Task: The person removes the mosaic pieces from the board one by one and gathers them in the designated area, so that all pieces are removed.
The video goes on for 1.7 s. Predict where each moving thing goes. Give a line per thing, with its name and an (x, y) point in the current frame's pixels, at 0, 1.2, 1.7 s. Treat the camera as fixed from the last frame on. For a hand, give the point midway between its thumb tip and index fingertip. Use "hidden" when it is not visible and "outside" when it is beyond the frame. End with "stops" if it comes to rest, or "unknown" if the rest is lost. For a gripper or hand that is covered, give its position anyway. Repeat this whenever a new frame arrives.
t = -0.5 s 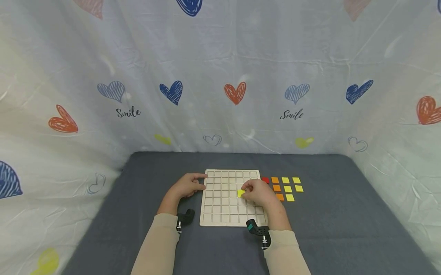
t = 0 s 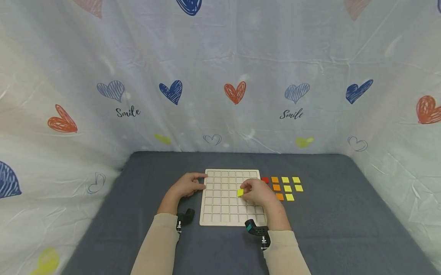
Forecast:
yellow square mosaic tile: (240, 192) (289, 186) (300, 195)
right hand: (240, 195) (291, 187) (302, 196)

